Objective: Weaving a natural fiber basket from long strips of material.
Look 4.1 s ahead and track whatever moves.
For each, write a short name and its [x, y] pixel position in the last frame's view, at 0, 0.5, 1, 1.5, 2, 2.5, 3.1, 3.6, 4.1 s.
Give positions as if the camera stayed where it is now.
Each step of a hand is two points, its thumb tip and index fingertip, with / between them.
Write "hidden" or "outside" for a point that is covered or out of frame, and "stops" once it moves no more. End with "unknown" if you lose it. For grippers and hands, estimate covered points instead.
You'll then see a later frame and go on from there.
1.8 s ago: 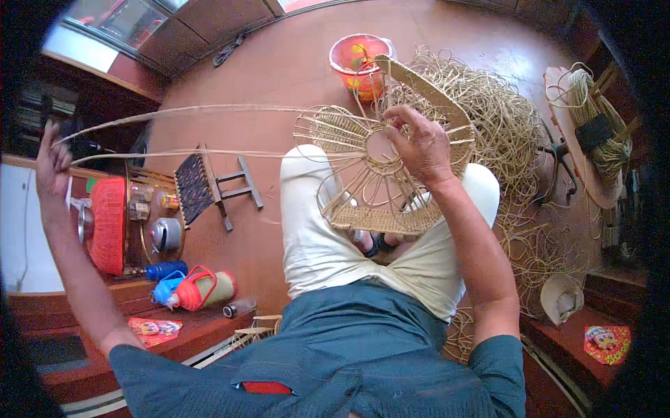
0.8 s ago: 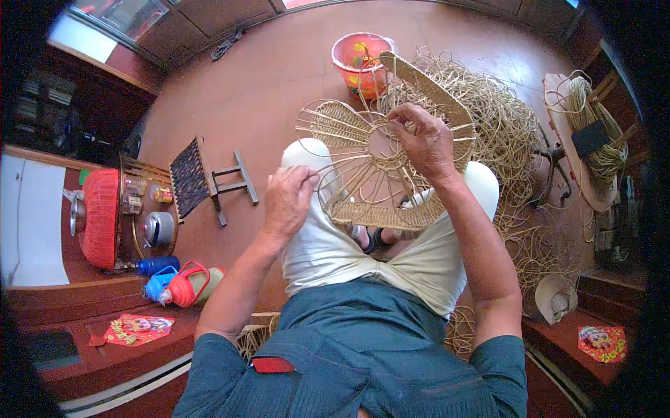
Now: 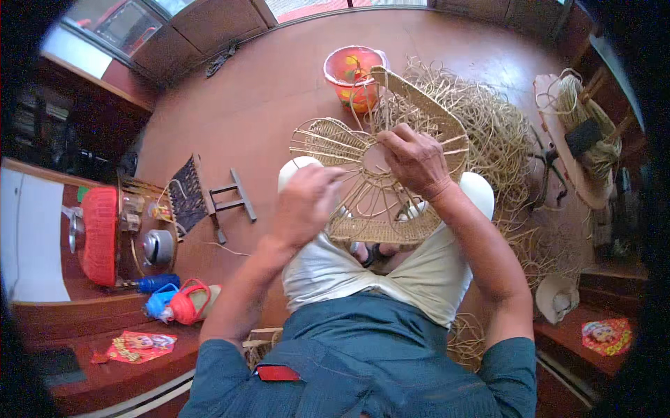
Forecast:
long fiber weaving strand: [343, 175] [274, 242] [273, 242] [357, 190] [247, 216] [243, 216] [267, 164] [289, 204] [322, 193]
left hand: [329, 183]/[332, 168] [376, 149]/[373, 144] [379, 154]/[374, 153] [345, 221]/[335, 222] [153, 248]/[160, 254] [141, 252]/[148, 265] [232, 207]/[227, 196] [266, 216]/[267, 208] [303, 200]/[306, 186]

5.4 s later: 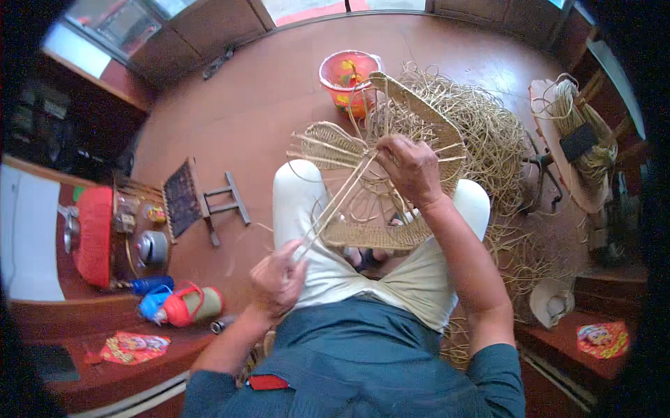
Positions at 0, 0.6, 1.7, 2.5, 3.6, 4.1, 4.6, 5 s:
long fiber weaving strand: [330, 214] [251, 239] [258, 226] [259, 226] [299, 210] [244, 231] [209, 222] [321, 222]
left hand: [303, 261]/[298, 238] [173, 319]/[162, 311] [362, 186]/[362, 157] [371, 186]/[366, 138] [251, 261]/[240, 237] [158, 303]/[150, 296] [181, 265]/[171, 252] [335, 245]/[336, 233]

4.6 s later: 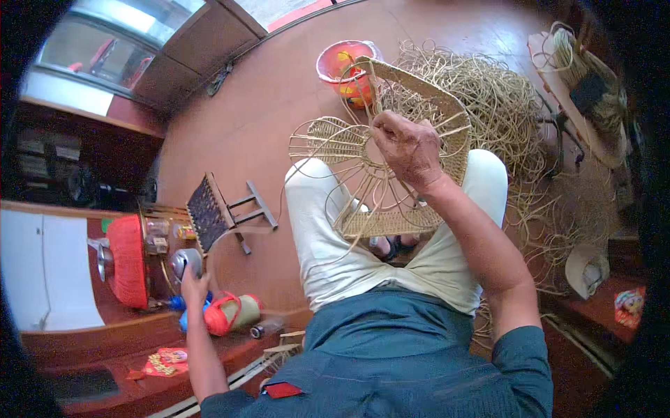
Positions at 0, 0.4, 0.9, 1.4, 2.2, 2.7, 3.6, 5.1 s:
long fiber weaving strand: [236, 230] [339, 216] [348, 180] [335, 200] [378, 166] [265, 203] [352, 196] [357, 130]
left hand: [213, 274]/[202, 263] [355, 237]/[355, 225] [367, 202]/[369, 189] [383, 169]/[367, 127] [376, 194]/[378, 179] [157, 255]/[160, 252] [335, 222]/[339, 217] [365, 104]/[353, 101]
right hand: [376, 134]/[385, 132] [381, 132]/[383, 130] [383, 140]/[383, 133] [389, 139]/[385, 129] [384, 144]/[384, 132] [378, 139]/[386, 134] [377, 136]/[384, 136] [404, 154]/[403, 150]

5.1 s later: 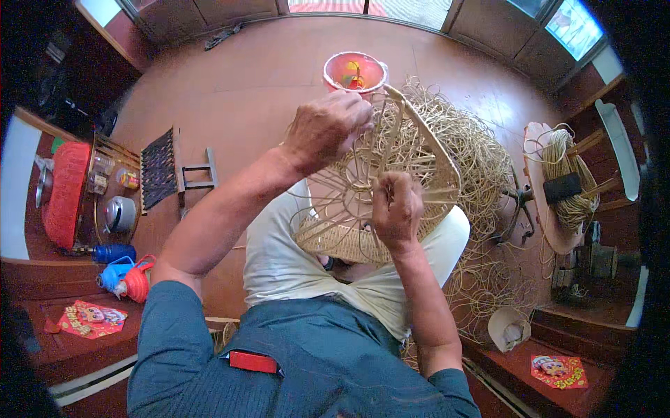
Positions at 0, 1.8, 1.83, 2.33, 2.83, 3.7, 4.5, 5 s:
long fiber weaving strand: [351, 146] [385, 104] [384, 104] [378, 105] [390, 95] [229, 41] [157, 115] [334, 132]
left hand: [368, 125]/[359, 118] [389, 99]/[380, 100] [389, 99]/[380, 101] [361, 114]/[367, 115] [388, 116]/[378, 109] [90, 12]/[125, 2] unknown
right hand: [382, 183]/[385, 180] [405, 109]/[397, 101] [405, 109]/[397, 102] [401, 108]/[398, 101] [399, 108]/[396, 104] [391, 104]/[400, 103] [382, 98]/[381, 92] [387, 101]/[387, 95]

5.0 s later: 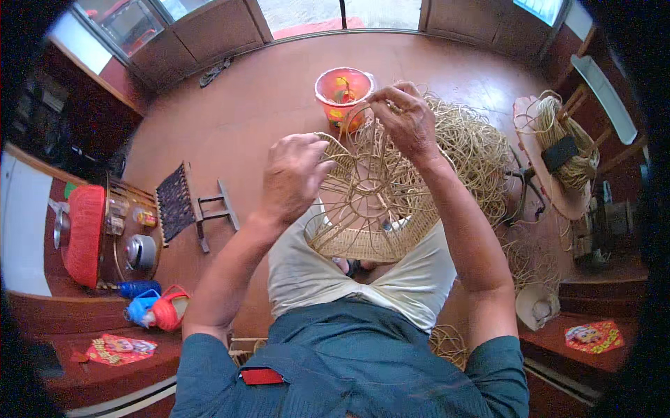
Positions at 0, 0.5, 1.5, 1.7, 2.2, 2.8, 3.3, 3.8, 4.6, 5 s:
long fiber weaving strand: [333, 139] [236, 178] [365, 112] [365, 111] [371, 101] [355, 89] [177, 122] [285, 132] [364, 117] [353, 139]
left hand: [326, 163]/[321, 143] [206, 106]/[209, 95] [382, 138]/[374, 129] [386, 135]/[374, 134] [377, 113]/[373, 122] [329, 64]/[352, 83] [19, 196]/[24, 193] [87, 164]/[88, 160] [373, 116]/[372, 122] [359, 152]/[353, 159]
right hand: [374, 104]/[374, 99] [383, 105]/[379, 100] [391, 107]/[382, 103] [390, 109]/[380, 104] [386, 108]/[380, 103] [384, 104]/[384, 98] [369, 100]/[375, 92] [371, 100]/[378, 94] [379, 105]/[387, 99] [396, 149]/[398, 135]

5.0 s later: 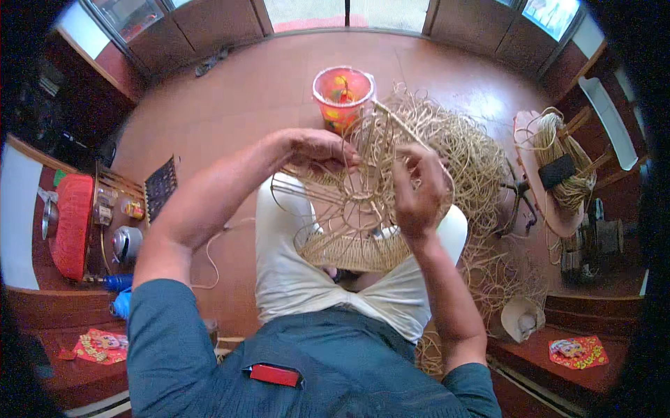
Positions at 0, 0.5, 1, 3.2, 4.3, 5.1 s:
long fiber weaving strand: [351, 146] [344, 181] [346, 128] [244, 55] [366, 206] [128, 157]
left hand: [356, 160]/[350, 167] [344, 195]/[341, 205] [326, 131]/[320, 133] unknown
right hand: [397, 163]/[400, 149] [363, 201]/[360, 195] [368, 212]/[363, 218] [371, 177]/[365, 171] [373, 178]/[370, 169] [360, 174]/[369, 163]

